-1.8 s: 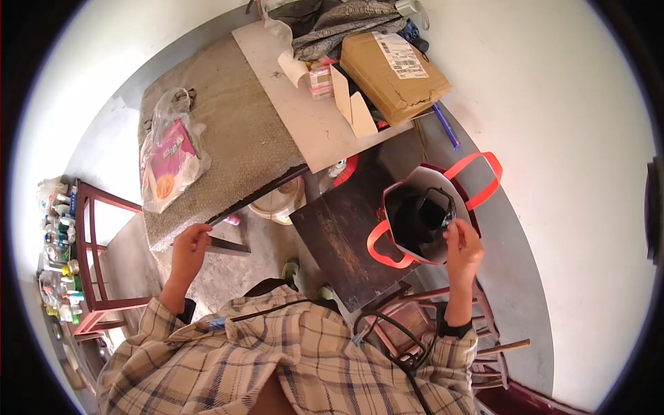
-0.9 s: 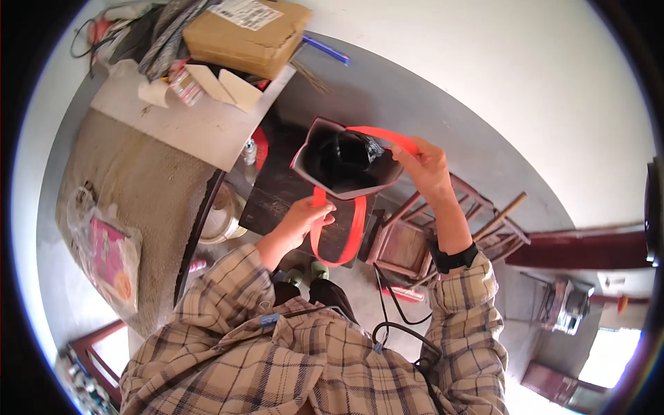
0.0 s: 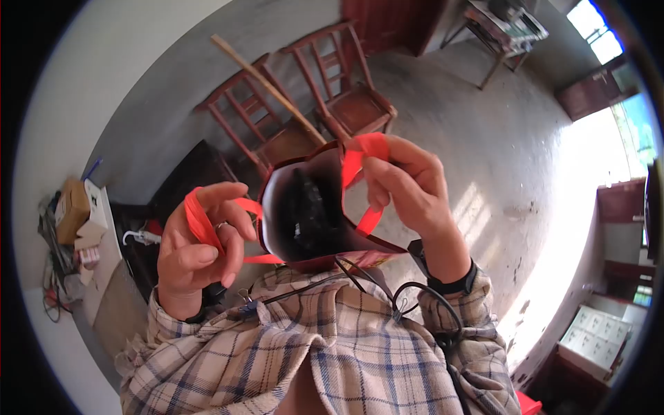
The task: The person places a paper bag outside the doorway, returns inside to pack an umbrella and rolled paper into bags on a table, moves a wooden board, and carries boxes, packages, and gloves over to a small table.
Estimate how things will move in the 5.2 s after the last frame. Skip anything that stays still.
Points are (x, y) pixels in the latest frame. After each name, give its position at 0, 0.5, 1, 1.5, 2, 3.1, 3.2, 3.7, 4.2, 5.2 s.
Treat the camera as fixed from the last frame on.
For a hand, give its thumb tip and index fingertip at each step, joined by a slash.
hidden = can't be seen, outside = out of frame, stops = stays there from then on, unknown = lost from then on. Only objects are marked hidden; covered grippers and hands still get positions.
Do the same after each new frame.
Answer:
red gift bag with orange handles: (316, 207) (523, 112) (565, 79) (596, 91) (602, 102) (604, 113) (602, 109) (597, 95) (592, 81) (610, 103)
left hand: (209, 252)/(240, 183) (522, 117)/(527, 135) (574, 94)/(576, 103) (598, 109)/(594, 114) (567, 83)/(563, 83) (566, 87)/(566, 88) (567, 84)/(567, 85) (572, 80)/(571, 82) (579, 113)/(580, 114) (564, 70)/(563, 71)
right hand: (372, 160)/(353, 144) (523, 145)/(523, 138) (558, 116)/(557, 116) (597, 108)/(593, 105) (600, 122)/(599, 123) (608, 133)/(607, 134) (607, 128)/(607, 130) (598, 101)/(597, 102) (593, 80)/(592, 82) (611, 112)/(610, 113)

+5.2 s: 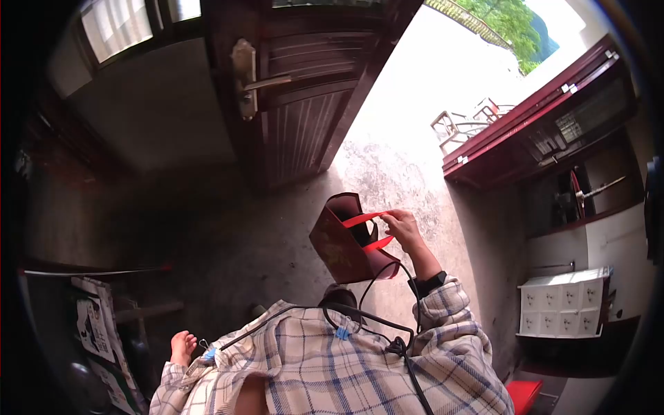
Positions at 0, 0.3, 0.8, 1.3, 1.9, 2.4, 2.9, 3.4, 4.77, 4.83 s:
red gift bag with orange handles: (351, 241) (425, 231) (454, 199) (445, 137) (410, 61) (355, 1) (303, 20) (304, 31) hidden hidden
left hand: (184, 329)/(186, 328) (249, 272)/(250, 272) (355, 151)/(349, 152) (362, 114)/(354, 113) (348, 41)/(332, 40) (321, 28)/(310, 25) (382, 87)/(373, 92) (411, 114)/(407, 124) (435, 302)/(432, 310) (434, 318)/(432, 324)
right hand: (382, 212)/(379, 214) (441, 215)/(438, 217) (478, 185)/(475, 186) (469, 127)/(467, 129) (412, 45)/(410, 47) outside (294, 3)/(297, 4) (290, 44)/(285, 41) (297, 171)/(299, 170) (289, 186)/(292, 183)

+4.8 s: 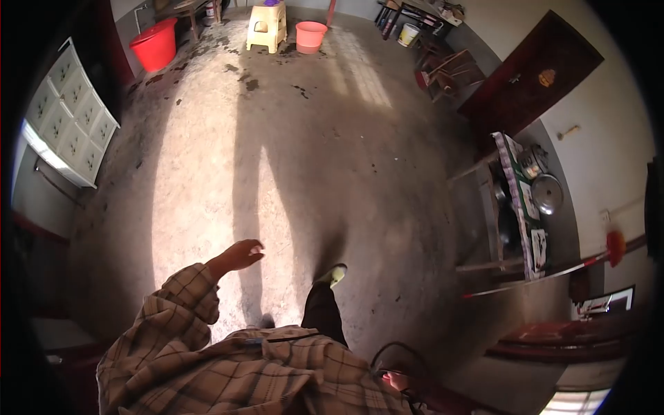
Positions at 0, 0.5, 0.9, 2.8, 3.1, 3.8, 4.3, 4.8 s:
left hand: (260, 255)/(258, 248) (244, 247)/(241, 252) (323, 101)/(324, 102) (386, 25)/(386, 26) (387, 25)/(386, 26) (412, 6)/(412, 5) stops
right hand: (388, 367)/(386, 371) (429, 209)/(426, 213) (444, 146)/(442, 149) (437, 43)/(436, 44) (437, 33)/(437, 34) (439, 23)/(440, 25) (456, 6)/(455, 2) (457, 9)/(456, 6)

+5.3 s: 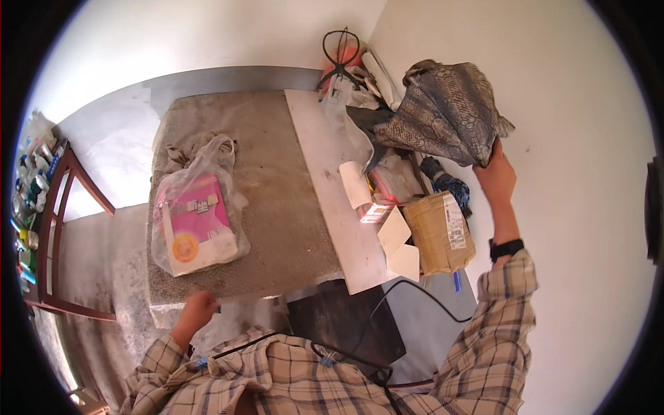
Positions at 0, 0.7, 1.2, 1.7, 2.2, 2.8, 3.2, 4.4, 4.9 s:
snakeskin-pattern folding umbrella: (448, 112) (280, 227) (258, 238) (249, 239) (271, 264) (279, 254) (262, 255) (301, 209) (348, 258)
black plastic bag: (368, 124) (368, 124) (368, 124) (368, 124) (368, 124) (368, 124) (368, 124) (368, 124) (386, 129)
left hand: (214, 301)/(211, 298) (242, 252)/(267, 241) (221, 252)/(245, 236) (233, 256)/(257, 240) (254, 274)/(280, 264) (269, 271)/(278, 252) (254, 263)/(264, 244) (237, 169)/(236, 162) (363, 130)/(371, 130)
right hand: (479, 163)/(496, 134) (278, 306)/(288, 288) (269, 305)/(273, 286) (281, 307)/(303, 281) (298, 332)/(284, 331) (282, 318)/(289, 292) (276, 310)/(273, 286) (294, 214)/(293, 206) (340, 267)/(345, 260)

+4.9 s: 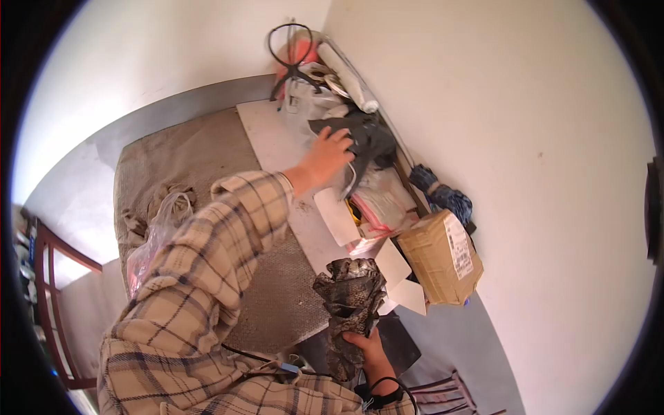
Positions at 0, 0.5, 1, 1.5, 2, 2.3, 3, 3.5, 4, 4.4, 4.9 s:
snakeskin-pattern folding umbrella: (350, 309) (357, 309) (360, 304) (348, 290) (325, 302) (321, 307) (328, 314) (282, 309) (232, 289) (201, 299) (184, 270)
black plastic bag: (365, 140) (378, 117) (360, 100) (260, 167) (273, 211) (291, 192) (278, 205) stops
clear plastic bag with red contents: (311, 135) (349, 126) (328, 120) (259, 203) (258, 252) (264, 251) hidden hidden hidden hidden hidden
clear plastic bag with pink package: (150, 244) (150, 244) (150, 244) (150, 244) (150, 244) (150, 244) (150, 244) (150, 244) (174, 295) (165, 308) (174, 269)
left hand: (340, 157)/(350, 153) (374, 68)/(375, 65) (354, 41)/(352, 37) (280, 140)/(276, 144) (223, 214)/(221, 208) (268, 218)/(257, 210) (219, 236)/(216, 241) (216, 277)/(213, 266) (196, 315)/(195, 298) (223, 326)/(219, 313) (189, 303)/(189, 293)
right hand: (346, 332)/(348, 317) (355, 327)/(354, 311) (359, 320)/(357, 308) (350, 308)/(347, 296) (327, 314)/(328, 301) (322, 319)/(321, 306) (332, 328)/(330, 315) (294, 328)/(291, 312) (233, 298)/(228, 291) (181, 273)/(177, 275) (186, 293)/(192, 296)

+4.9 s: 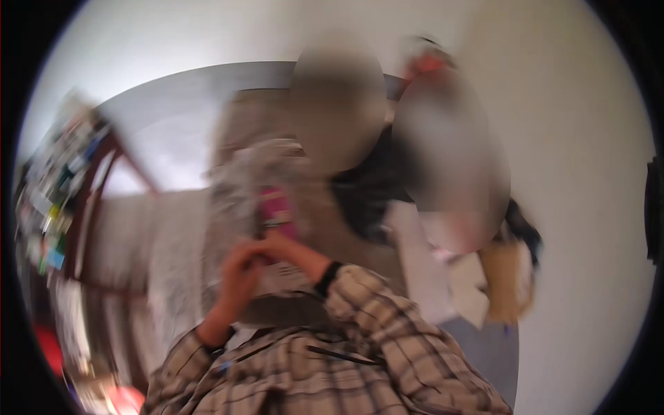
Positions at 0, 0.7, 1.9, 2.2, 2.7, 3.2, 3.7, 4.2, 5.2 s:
snakeskin-pattern folding umbrella: (249, 218) (239, 202) stops
dark blue folding umbrella: (524, 228) (514, 219) (237, 212) (251, 210) (251, 214) (251, 214) (251, 214) (251, 214) hidden
clear plastic bag with pink package: (259, 213) (283, 229) (262, 209) (265, 217) (261, 212) stops
rolled white printed paper: (472, 108) (472, 108) (472, 108) (472, 108) (472, 108) (469, 102) (476, 108) (516, 126) (455, 257)
left hand: (258, 259)/(264, 248) (256, 248)/(264, 239) (247, 259)/(240, 219) (263, 248)/(259, 216) (274, 252)/(267, 230) (274, 247)/(268, 228) (274, 245)/(269, 227) (277, 246)/(271, 228) (421, 258)/(427, 237)
right hand: (245, 245)/(250, 249) (517, 227)/(524, 223) (230, 204)/(248, 186) (264, 225)/(269, 213) (470, 159)/(475, 154) (470, 131)/(478, 115) (479, 120)/(486, 114) (529, 137)/(516, 130) (427, 319)/(418, 277)

